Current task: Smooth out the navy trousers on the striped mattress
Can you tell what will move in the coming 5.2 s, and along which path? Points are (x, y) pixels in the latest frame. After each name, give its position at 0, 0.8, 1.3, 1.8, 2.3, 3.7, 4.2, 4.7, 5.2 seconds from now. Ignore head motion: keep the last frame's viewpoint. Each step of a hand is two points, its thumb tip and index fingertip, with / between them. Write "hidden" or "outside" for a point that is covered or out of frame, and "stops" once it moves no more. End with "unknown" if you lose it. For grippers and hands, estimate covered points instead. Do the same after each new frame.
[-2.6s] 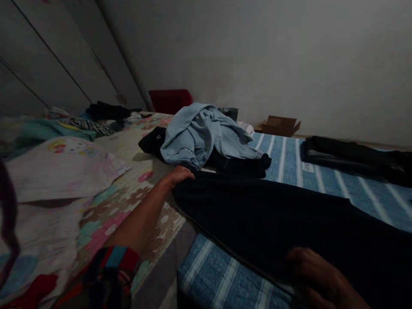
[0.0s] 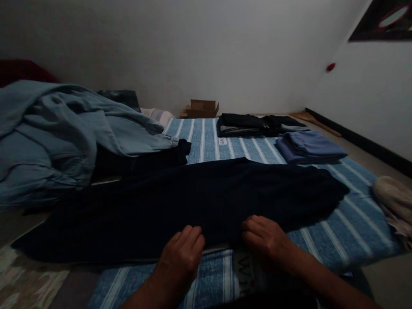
navy trousers: (203, 203) (198, 199) (197, 197) (200, 190) (200, 187) (202, 187) (200, 196) (202, 196) (199, 199)
right hand: (250, 238)/(247, 247) (282, 216)/(272, 210) (283, 221)/(273, 215) (303, 210)/(293, 205) (321, 199)/(311, 193) (291, 201)/(301, 183) (292, 202)/(302, 186) (270, 207)/(273, 189) (278, 197)/(275, 194)

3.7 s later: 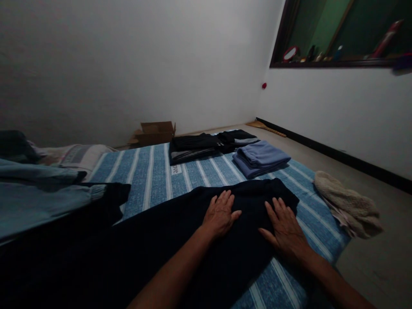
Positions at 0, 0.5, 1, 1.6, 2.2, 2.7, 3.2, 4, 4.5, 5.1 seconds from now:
navy trousers: (151, 253) (149, 269) (152, 267) (146, 276) (147, 275) (151, 272) (154, 269) (158, 256) stops
right hand: (261, 227)/(266, 204) (262, 230)/(267, 206) (242, 246)/(240, 221) (246, 231)/(244, 227) (245, 228)/(242, 231) (267, 302)/outside (233, 267)/(237, 274) (193, 194)/(200, 196) (201, 195)/(196, 197) (196, 189)/(194, 192)

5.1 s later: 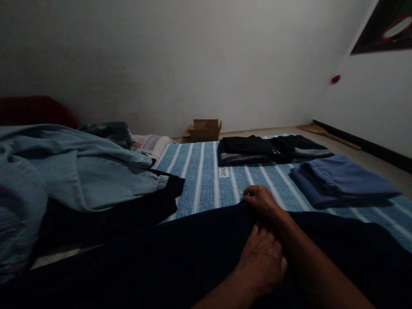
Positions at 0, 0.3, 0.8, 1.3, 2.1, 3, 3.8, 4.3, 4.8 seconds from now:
right hand: (246, 196)/(242, 197) (252, 200)/(243, 200) (256, 209)/(244, 207) (252, 209)/(249, 209) (248, 204)/(242, 197) (245, 205)/(250, 205) stops

